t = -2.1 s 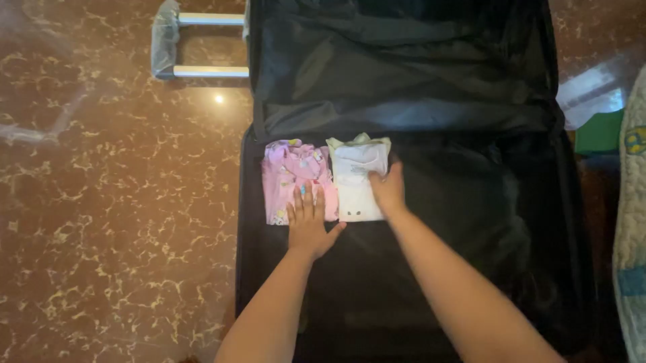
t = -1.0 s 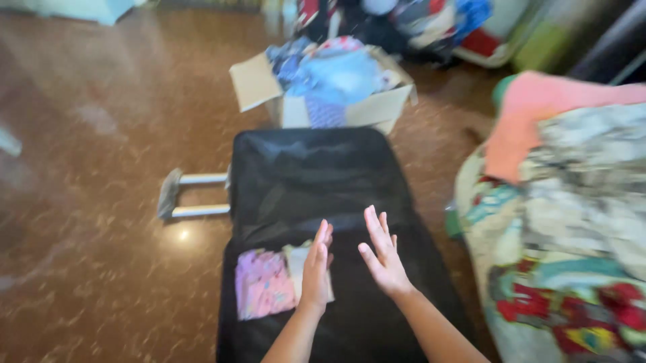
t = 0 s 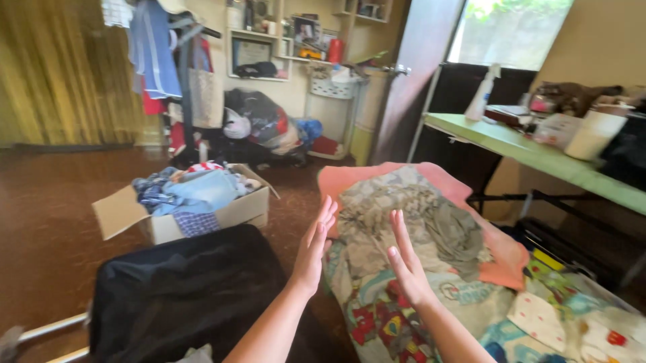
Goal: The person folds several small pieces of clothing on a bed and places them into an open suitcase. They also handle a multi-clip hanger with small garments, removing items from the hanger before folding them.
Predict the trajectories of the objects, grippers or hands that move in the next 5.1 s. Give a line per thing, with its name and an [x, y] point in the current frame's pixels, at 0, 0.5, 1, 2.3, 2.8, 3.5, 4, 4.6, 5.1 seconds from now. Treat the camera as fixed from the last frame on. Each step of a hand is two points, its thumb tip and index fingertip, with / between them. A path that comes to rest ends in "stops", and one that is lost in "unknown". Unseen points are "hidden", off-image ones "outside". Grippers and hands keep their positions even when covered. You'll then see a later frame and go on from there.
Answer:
white garment with red and orange cartoon print: [614, 341] [614, 341] [614, 341] [522, 274] [320, 255] outside outside outside outside
left hand: [320, 223]/[327, 198] [443, 255]/[437, 230] [568, 356]/[570, 320] [512, 271]/[507, 253] [312, 269]/[306, 233] outside outside outside outside
right hand: [388, 249]/[400, 213] [522, 315]/[542, 285] outside [608, 311]/[572, 305] [327, 254]/[322, 249] outside outside outside outside

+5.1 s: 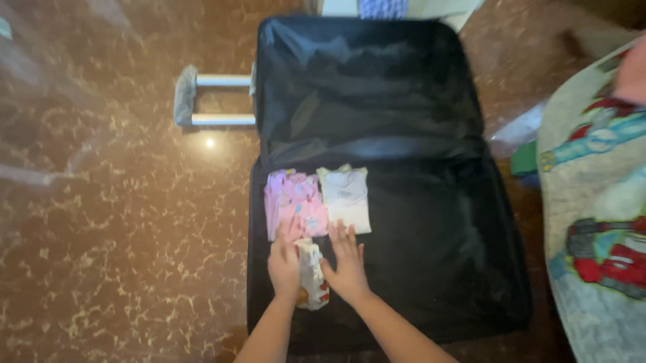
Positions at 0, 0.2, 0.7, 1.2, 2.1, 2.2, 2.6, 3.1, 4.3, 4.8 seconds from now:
small white garment with pink dots: outside outside outside outside outside outside [522, 273] [345, 260] [347, 268] [336, 258]
left hand: [293, 240]/[286, 221] [262, 214]/[276, 186] [443, 162]/[474, 89] outside outside outside [504, 250]/[497, 234] [335, 247]/[333, 235] [334, 276]/[323, 238] [327, 272]/[302, 243]
right hand: [321, 261]/[331, 223] [354, 228]/[376, 193] outside outside outside outside [538, 321]/[547, 254] [352, 257]/[352, 247] [359, 265]/[365, 257] [350, 255]/[353, 246]

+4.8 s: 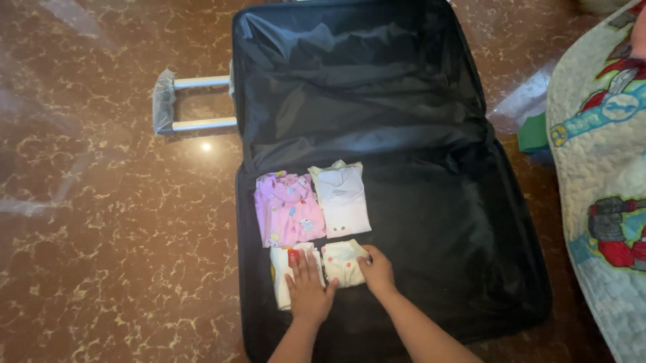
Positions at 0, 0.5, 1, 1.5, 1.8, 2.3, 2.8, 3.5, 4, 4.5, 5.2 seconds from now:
left hand: [336, 279]/[306, 251] [341, 278]/[312, 253] [339, 278]/[313, 254] [339, 279]/[313, 254] [338, 278]/[312, 254] [337, 276]/[311, 252] [337, 274]/[312, 250] [337, 279]/[310, 251] [264, 172]/[289, 139] unknown
right hand: [359, 257]/[362, 247] [345, 279]/[332, 255] [343, 279]/[331, 255] [341, 280]/[332, 255] [339, 279]/[330, 254] [341, 278]/[330, 253] [340, 277]/[330, 251] [336, 278]/[327, 244] [387, 209]/[425, 142] unknown

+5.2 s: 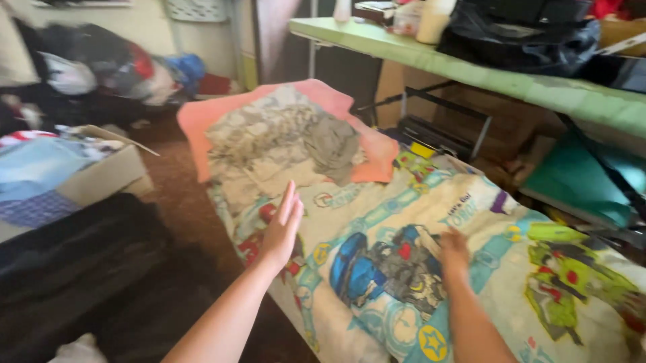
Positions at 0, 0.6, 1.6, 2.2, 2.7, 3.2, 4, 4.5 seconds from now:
beige multi-clip hanger: hidden hidden hidden hidden outside [512, 173] [506, 146] outside
pale lavender garment: hidden hidden hidden hidden [513, 160] [400, 219] [391, 206] [488, 180]
small peach-pink garment: hidden hidden hidden hidden [607, 189] [431, 234] [430, 211] [562, 189]
white garment with yellow trim: hidden hidden hidden hidden outside [468, 253] [460, 228] [591, 232]
white garment with blue trim: hidden hidden hidden hidden outside [587, 282] [541, 249] [633, 267]
white garment with pink trim: hidden hidden hidden hidden outside [565, 304] [560, 219] outside
left hand: [300, 203]/[291, 181] [389, 277]/[388, 246] unknown
right hand: [445, 233]/[451, 226] [456, 296]/[460, 275] unknown

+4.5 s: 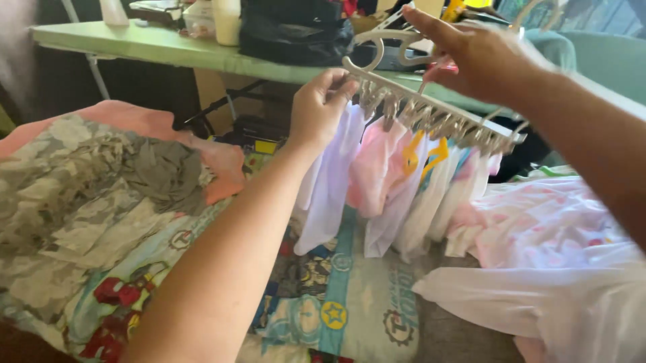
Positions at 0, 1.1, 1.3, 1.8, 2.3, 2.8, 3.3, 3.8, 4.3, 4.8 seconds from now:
beige multi-clip hanger: [439, 86] [448, 147] [444, 150] [417, 160] [405, 82] [395, 129] [413, 114] [407, 117] [401, 125] [404, 121]
pale lavender garment: [328, 182] [407, 247] [400, 250] [379, 253] [370, 264] stops
small peach-pink garment: [376, 166] [413, 219] [408, 226] [385, 228] [364, 169] [357, 199] [373, 184] [371, 206] [376, 211] [379, 208]
white garment with yellow trim: [404, 192] [434, 223] [431, 226] [414, 230] [402, 191] [390, 205] [400, 196] [400, 200] [395, 204] [398, 200]
white garment with blue trim: [432, 207] [455, 249] [457, 252] [440, 252] [426, 209] [420, 221] [427, 218] [428, 222] stops
white garment with pink trim: [469, 192] hidden hidden hidden [457, 198] [447, 215] [456, 217] [455, 221] stops
left hand: [355, 86]/[349, 79] [401, 150]/[389, 133] [401, 160]/[387, 154] [368, 151]/[361, 146] [344, 84]/[337, 81] [349, 144]/[349, 141] [367, 118]/[363, 118] [357, 128]/[349, 129] [371, 136]/[359, 134] [379, 131]/[374, 126]
right hand: [428, 83]/[413, 19] [451, 174]/[451, 168] [447, 177]/[446, 169] [426, 190]/[426, 184] [431, 121]/[428, 110] [414, 157]/[408, 145] [430, 147]/[426, 136] [431, 152]/[425, 138] [422, 157]/[418, 144] [425, 152]/[422, 140]

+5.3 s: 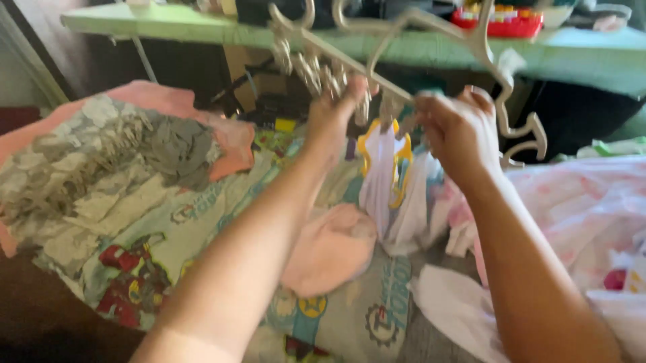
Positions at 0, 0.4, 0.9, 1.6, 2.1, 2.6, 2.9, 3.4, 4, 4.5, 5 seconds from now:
beige multi-clip hanger: [404, 76] [390, 96] [399, 87] [422, 79] [434, 67] [399, 92] [361, 109] [376, 100] [375, 112] [376, 85] [387, 92]
white garment with yellow trim: [384, 173] [381, 189] [387, 186] [384, 177] [358, 273] stops
white garment with blue trim: [414, 207] [415, 212] [419, 211] [412, 209] [415, 198] [411, 209] [409, 200] [406, 210] [398, 210] [397, 203] [393, 220]
white garment with pink trim: [446, 202] [446, 213] [450, 211] [444, 206] [456, 199] [443, 203] [444, 195] [440, 211] [438, 215] [440, 204] [431, 212]
left hand: [361, 85]/[363, 79] [385, 134]/[375, 118] [400, 121]/[393, 105] [407, 92]/[404, 92] [421, 92]/[416, 88] [422, 159]/[419, 148] [404, 139]/[404, 135] [403, 158]/[406, 150] [408, 179]/[402, 157] [388, 172]/[385, 155] [410, 169]/[413, 156]
right hand: [425, 119]/[421, 104] [413, 134]/[408, 117] [425, 127]/[418, 110] [412, 129]/[427, 120] [421, 119]/[444, 116] [408, 133]/[416, 103] [430, 120]/[423, 86] [410, 167]/[413, 138] [419, 166]/[411, 138] [413, 133]/[413, 120] [413, 162]/[406, 107]

